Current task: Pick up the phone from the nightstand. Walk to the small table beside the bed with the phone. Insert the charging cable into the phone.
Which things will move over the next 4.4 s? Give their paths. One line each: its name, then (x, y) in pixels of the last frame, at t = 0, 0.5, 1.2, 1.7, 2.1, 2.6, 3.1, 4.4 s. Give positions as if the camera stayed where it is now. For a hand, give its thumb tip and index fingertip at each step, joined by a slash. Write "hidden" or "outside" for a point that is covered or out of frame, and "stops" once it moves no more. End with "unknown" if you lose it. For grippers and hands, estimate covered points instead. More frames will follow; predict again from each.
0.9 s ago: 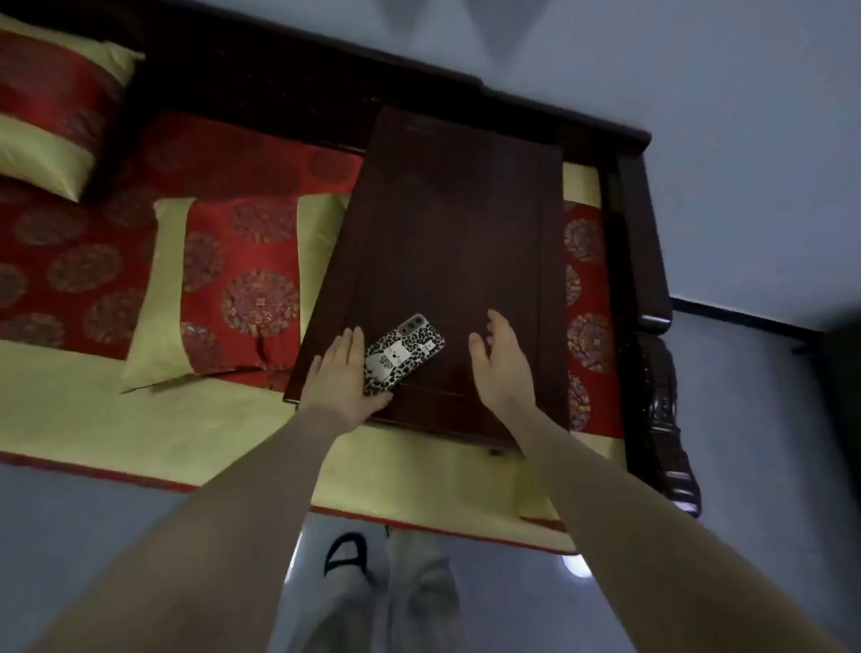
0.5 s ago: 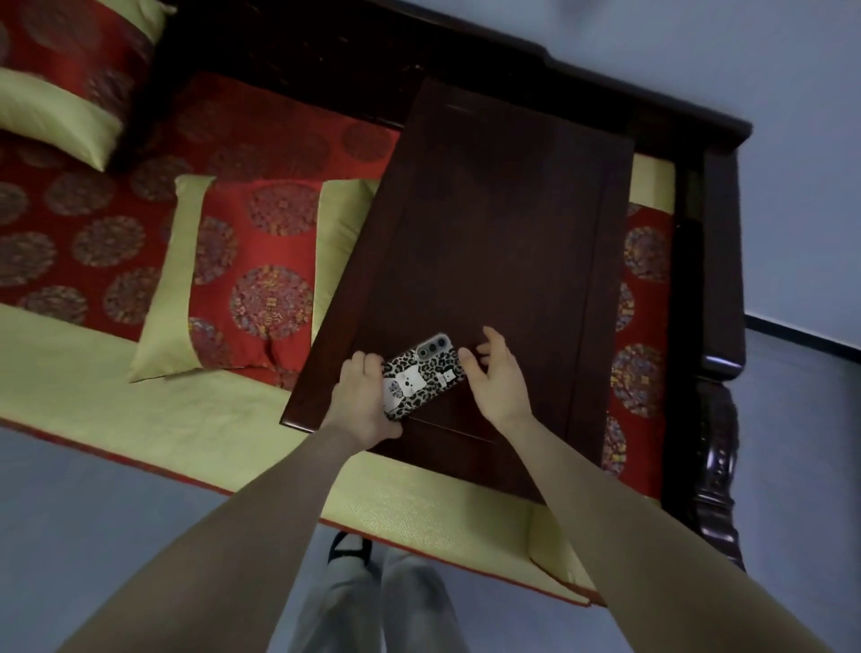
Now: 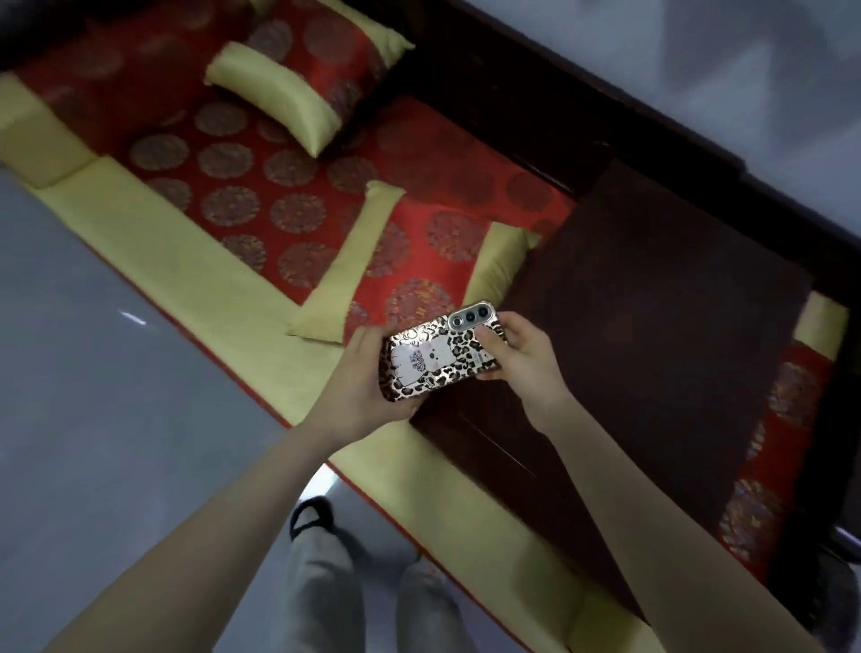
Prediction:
phone in leopard-print case: (441, 351) outside outside outside outside outside outside outside
left hand: (415, 403)/(398, 334) outside outside outside outside outside outside outside
right hand: (478, 334)/(475, 324) outside outside outside outside outside outside outside

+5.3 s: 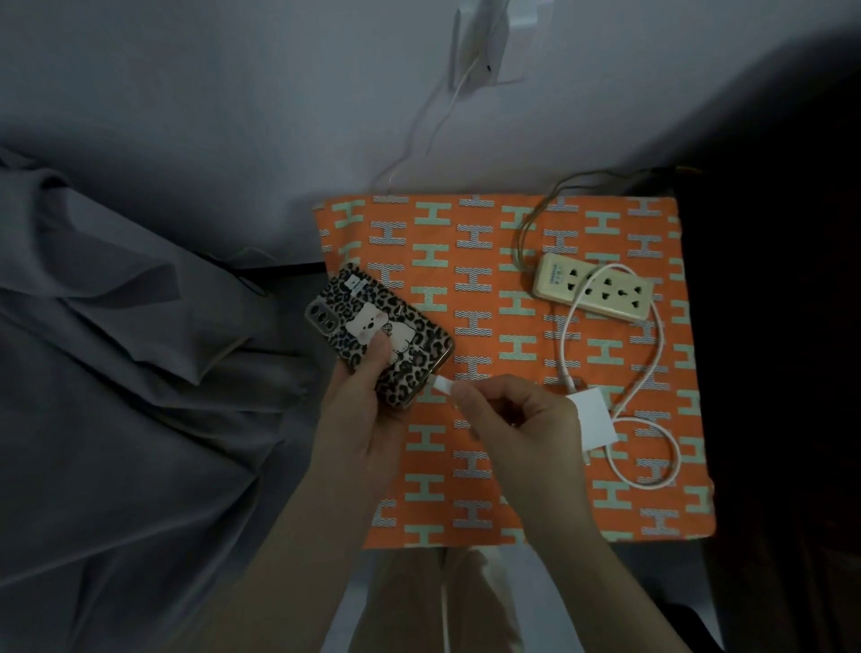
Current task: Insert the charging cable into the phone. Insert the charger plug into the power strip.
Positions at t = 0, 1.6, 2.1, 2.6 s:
phone in leopard-print case: (379, 334) (445, 318) stops
white charger plug: (592, 419) (636, 270) (628, 268) (615, 273)
white charging cable: (627, 428) (594, 445) stops
left hand: (387, 337)/(386, 321) (572, 308)/(573, 251) (565, 306)/(568, 258) (556, 309)/(569, 258)
right hand: (455, 383)/(454, 388) (627, 274)/(670, 255) (606, 265)/(649, 246) (595, 280)/(635, 262)

